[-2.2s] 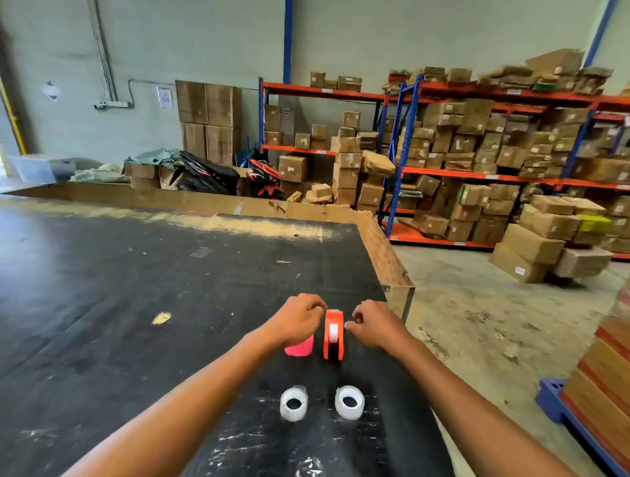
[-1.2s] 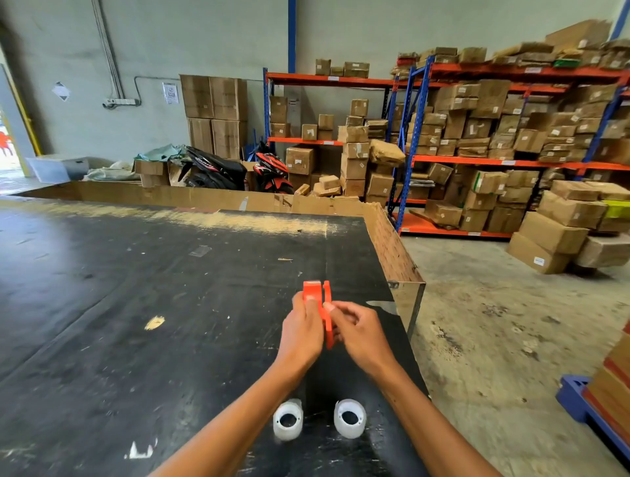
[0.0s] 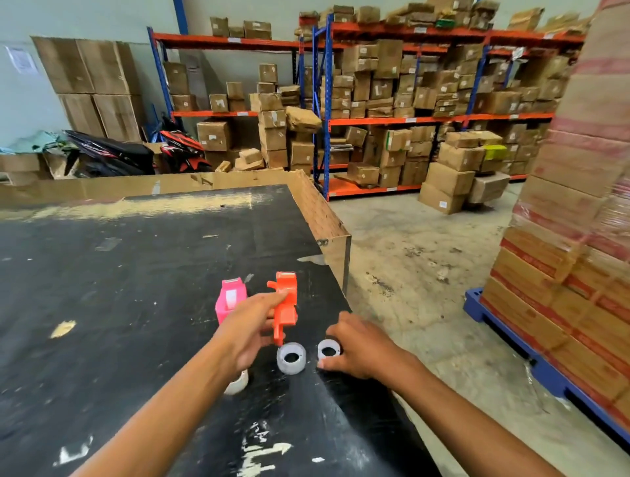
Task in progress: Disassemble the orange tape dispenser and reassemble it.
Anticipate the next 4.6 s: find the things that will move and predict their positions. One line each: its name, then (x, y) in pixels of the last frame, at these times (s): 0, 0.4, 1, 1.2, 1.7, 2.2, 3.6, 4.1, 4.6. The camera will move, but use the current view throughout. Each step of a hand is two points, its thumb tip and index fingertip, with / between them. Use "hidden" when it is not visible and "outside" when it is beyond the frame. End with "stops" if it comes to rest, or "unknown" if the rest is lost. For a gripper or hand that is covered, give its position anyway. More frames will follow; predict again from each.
orange tape dispenser body: (285, 305) (240, 311) (240, 309) (230, 301) (228, 300) (236, 304) (237, 294) (234, 291) (220, 296)
orange dispenser side cover: (268, 297) (266, 295) (266, 295) (266, 295) (258, 289) (249, 297) (244, 297) (242, 295) (229, 299)
clear tape roll: (291, 358) (280, 335) (248, 312) (237, 304) (236, 305) (245, 308) (242, 306) (240, 302) (228, 304)
left hand: (286, 293)/(294, 298) (241, 301)/(245, 309) (241, 290)/(251, 310) (226, 280)/(241, 304) (223, 285)/(238, 301) (234, 284)/(255, 306) (228, 280)/(241, 266) (225, 273)/(239, 261) (216, 286)/(222, 268)
right hand: (315, 361)/(329, 341) (271, 342)/(277, 339) (245, 320)/(237, 303) (256, 264)/(256, 278) (255, 298)/(259, 290) (254, 306)/(253, 285) (244, 272)/(243, 257) (249, 252)/(235, 264) (233, 273)/(235, 264)

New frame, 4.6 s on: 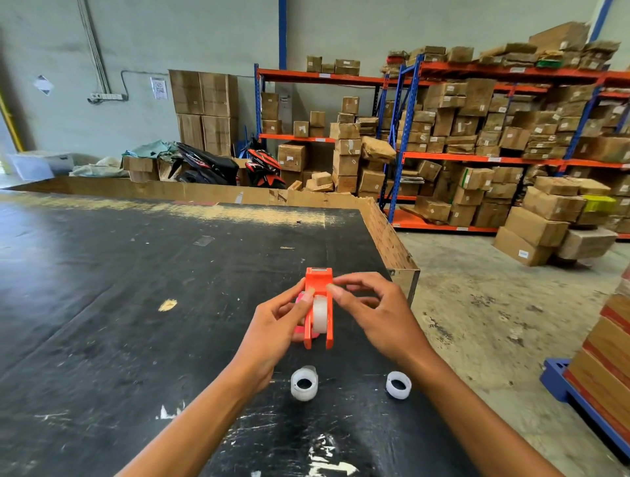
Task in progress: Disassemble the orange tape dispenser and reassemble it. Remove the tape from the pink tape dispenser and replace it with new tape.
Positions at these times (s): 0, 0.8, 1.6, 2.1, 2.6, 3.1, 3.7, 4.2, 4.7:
orange tape dispenser body: (316, 305) (329, 312) (333, 318) (357, 316) (351, 310) stops
orange dispenser side cover: (330, 309) (346, 319) (348, 323) (369, 315) (361, 311) (356, 312) stops
clear tape roll: (320, 314) (332, 323) (334, 332) (358, 317) (353, 309) stops
empty white tape core: (307, 307) (307, 307) (307, 307) (307, 307) (307, 307) (307, 307) (303, 306) (329, 298) (346, 334)
small clear plastic spindle: hidden hidden hidden hidden hidden hidden hidden (322, 301) (326, 324)
left hand: (313, 295)/(315, 280) (326, 297)/(332, 279) (338, 318)/(335, 285) (355, 305)/(364, 316) (352, 305)/(362, 315) (315, 311)/(307, 281) (314, 329)/(308, 314) (320, 290)/(331, 307) (326, 317)/(328, 322)
right hand: (332, 287)/(331, 278) (337, 268)/(337, 268) (338, 274)/(339, 280) (369, 298)/(361, 311) (359, 297)/(352, 315) (350, 285)/(345, 281) (309, 314)/(308, 304) (328, 306)/(328, 285) (346, 343)/(339, 328)

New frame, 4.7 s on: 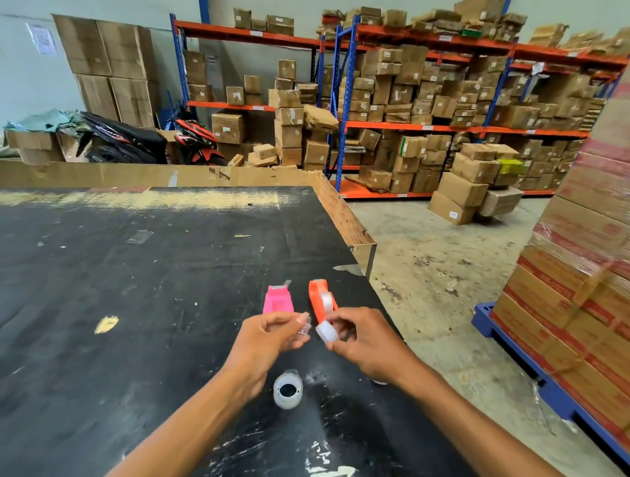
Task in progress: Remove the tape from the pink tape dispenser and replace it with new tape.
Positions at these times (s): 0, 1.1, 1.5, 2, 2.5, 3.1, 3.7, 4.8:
clear tape roll: (287, 389) (287, 362) (289, 356) (273, 350) (256, 332) (270, 351) (268, 341) (274, 302)
empty white tape core: (328, 332) (291, 411) (291, 411) (291, 411) (291, 411) (323, 383) hidden (328, 386)
small clear plastic spindle: (305, 326) (271, 373) (281, 361) (264, 355) (256, 332) (270, 351) (270, 343) hidden
left hand: (305, 318)/(306, 321) (268, 366)/(271, 362) (276, 358)/(287, 348) (261, 350)/(273, 339) (259, 328)/(264, 328) (271, 344)/(272, 350) (265, 334)/(275, 343) (266, 312)/(268, 302)
right hand: (329, 341)/(319, 326) (283, 372)/(276, 338) (288, 370)/(279, 321) (275, 365)/(271, 313) (248, 350)/(250, 294) (309, 393)/(309, 365) (262, 356)/(258, 346) (275, 300)/(284, 314)

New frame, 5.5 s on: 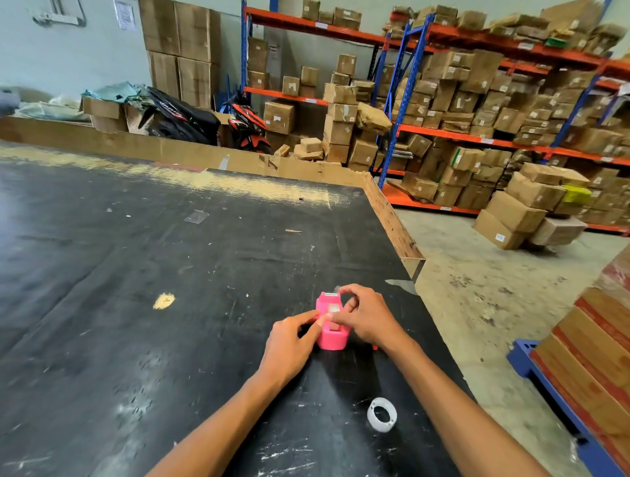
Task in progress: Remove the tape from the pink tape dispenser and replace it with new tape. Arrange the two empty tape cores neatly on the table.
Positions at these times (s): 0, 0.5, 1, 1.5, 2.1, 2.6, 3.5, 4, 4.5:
empty white tape core: (441, 407) (441, 407) (441, 407) (441, 407) (441, 407) (441, 407) (445, 420) (329, 385) (298, 325)
empty white tape core: (382, 414) (382, 414) (382, 414) (382, 414) (382, 414) (382, 414) (377, 411) (248, 374) (253, 324)
left hand: (324, 318)/(326, 310) (323, 319)/(323, 310) (335, 318)/(328, 313) (341, 313)/(336, 312) (343, 314)/(336, 312) (343, 316)/(328, 312) (399, 416)/(386, 388) (264, 376)/(260, 362) (263, 326)/(263, 305)
right hand: (328, 314)/(333, 301) (328, 316)/(330, 306) (330, 296)/(331, 300) (332, 284)/(332, 285) (331, 290)/(333, 293) (350, 282)/(346, 284) (433, 423)/(429, 395) (322, 393)/(322, 369) (291, 330)/(290, 307)

